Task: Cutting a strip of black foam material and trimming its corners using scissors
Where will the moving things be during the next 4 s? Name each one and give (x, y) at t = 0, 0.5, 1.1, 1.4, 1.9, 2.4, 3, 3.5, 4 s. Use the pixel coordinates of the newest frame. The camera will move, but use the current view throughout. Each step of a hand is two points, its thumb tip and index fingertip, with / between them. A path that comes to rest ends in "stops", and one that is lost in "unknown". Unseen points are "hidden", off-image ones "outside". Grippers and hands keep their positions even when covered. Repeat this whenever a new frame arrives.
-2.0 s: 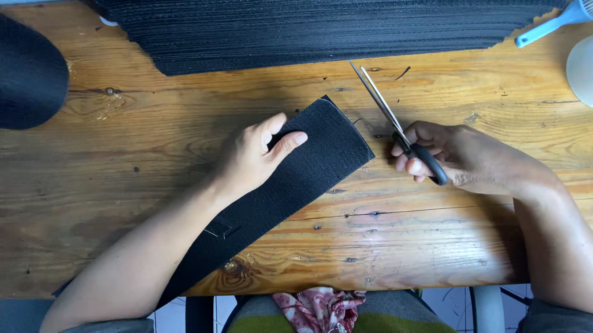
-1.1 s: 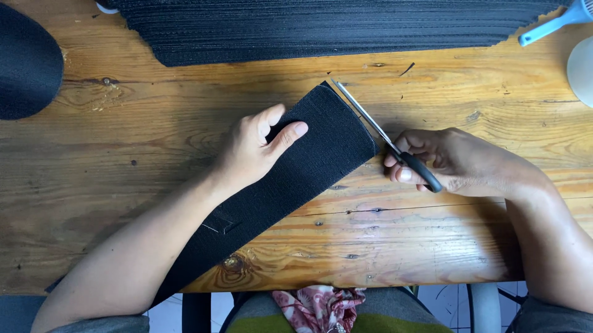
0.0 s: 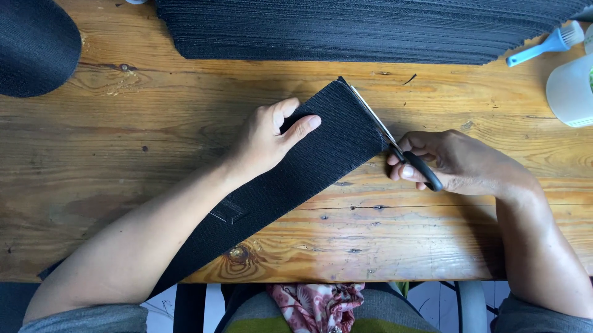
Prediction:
black-handled scissors: (394, 144) (392, 142) (389, 140) (387, 138) (383, 135) (389, 128) (391, 125) (399, 124) (406, 105)
right hand: (397, 169)/(392, 170) (397, 169)/(391, 171) (389, 164)/(395, 168) (385, 167)/(399, 166) (379, 169)/(397, 159) (385, 159)/(394, 153) (390, 156)/(395, 151) (399, 150)/(401, 151) (401, 134)/(408, 138)

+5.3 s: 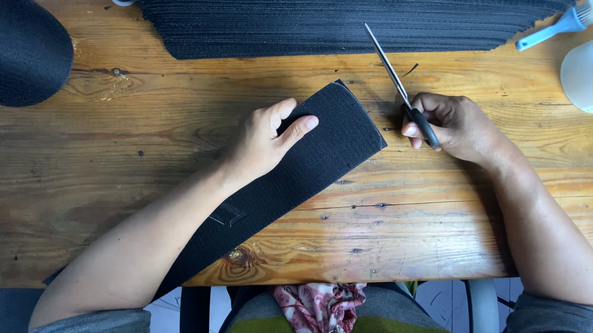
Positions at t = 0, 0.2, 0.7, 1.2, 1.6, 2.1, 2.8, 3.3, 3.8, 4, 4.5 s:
black-handled scissors: (405, 99) (404, 99) (404, 100) (404, 100) (404, 101) (404, 100) (397, 124) (392, 127) (396, 128) stops
right hand: (402, 130)/(411, 133) (405, 130)/(408, 133) (404, 130)/(408, 133) (401, 132)/(410, 134) (401, 132)/(411, 134) (401, 132)/(410, 134) (397, 152)/(395, 147) (397, 157)/(394, 155) (402, 161)/(399, 157) (404, 167)/(400, 160) (406, 166)/(403, 160)

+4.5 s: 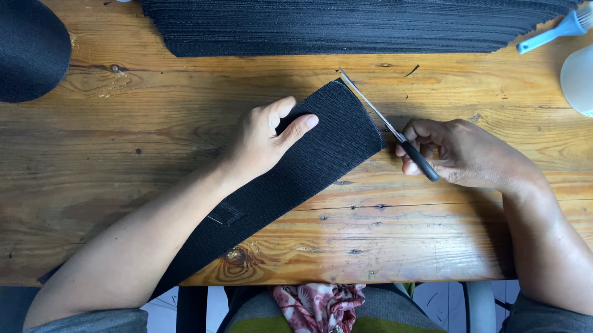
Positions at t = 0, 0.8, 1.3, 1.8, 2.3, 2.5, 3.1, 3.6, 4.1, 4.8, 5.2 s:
black foam strip: (275, 180) (275, 180) (275, 180) (275, 181) (274, 180) (273, 180) (274, 181) (275, 185) (276, 185) (273, 185) (265, 173)
black-handled scissors: (396, 133) (389, 136) (390, 135) (388, 131) (385, 130) (383, 130) (384, 129) (394, 112) (393, 110) (392, 122) (398, 140)
left hand: (312, 118)/(280, 131) (313, 116)/(280, 130) (313, 115)/(281, 129) (312, 117)/(283, 131) (312, 116)/(292, 131) (311, 116)/(296, 131) (314, 116)/(292, 130) (320, 123)/(302, 127) (320, 122)/(302, 119) (320, 120)/(294, 126) (301, 101)/(271, 123)
right hand: (406, 166)/(403, 161) (395, 167)/(397, 165) (395, 168)/(393, 162) (394, 168)/(402, 161) (387, 165)/(406, 159) (385, 162)/(405, 159) (387, 163)/(389, 159) (399, 152)/(394, 144) (392, 142)/(401, 144) (399, 149)/(405, 152) (398, 173)/(406, 167)

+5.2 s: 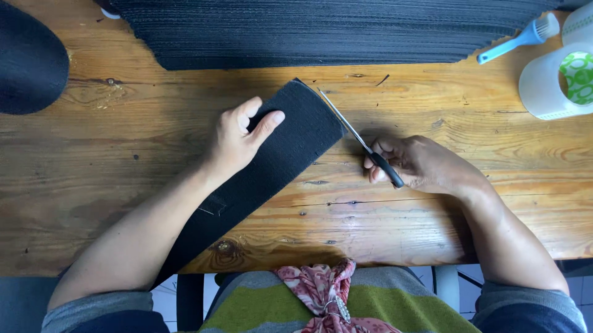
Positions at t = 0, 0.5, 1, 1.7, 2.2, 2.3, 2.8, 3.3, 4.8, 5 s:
right hand: (363, 175)/(374, 168) (363, 177)/(378, 173) (371, 171)/(371, 176) (375, 173)/(371, 179) (375, 169)/(370, 177) (364, 178)/(379, 179) stops

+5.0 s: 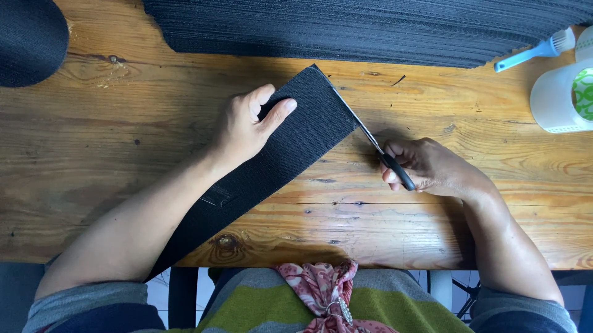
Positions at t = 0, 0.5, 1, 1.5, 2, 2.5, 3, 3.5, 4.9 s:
black-handled scissors: (378, 147) (375, 145) (381, 150) (377, 148) (384, 142) (387, 120) (383, 134) (382, 138) (381, 153)
right hand: (377, 175)/(391, 177) (372, 174)/(385, 172) (382, 180)/(384, 182) (381, 180)/(383, 180) (399, 168)/(376, 173) (380, 157)/(387, 153) (379, 162)/(386, 163) (382, 164)/(384, 173) (379, 181)/(384, 182)

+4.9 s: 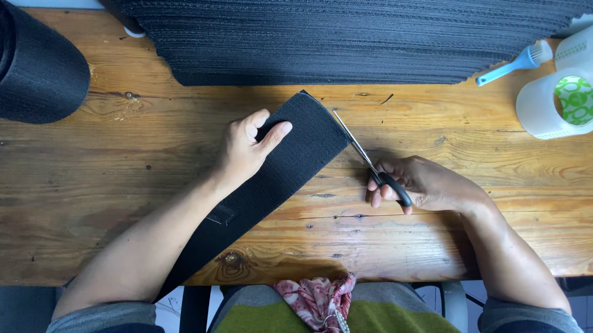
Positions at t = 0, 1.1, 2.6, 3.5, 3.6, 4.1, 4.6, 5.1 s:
black-handled scissors: (372, 167) (370, 165) (369, 164) (368, 161) (368, 160) (367, 161) stops
right hand: (372, 194)/(379, 195) (370, 194)/(381, 193) (369, 191)/(380, 190) (367, 189)/(382, 188) (367, 190)/(381, 189) (363, 190)/(379, 187) stops

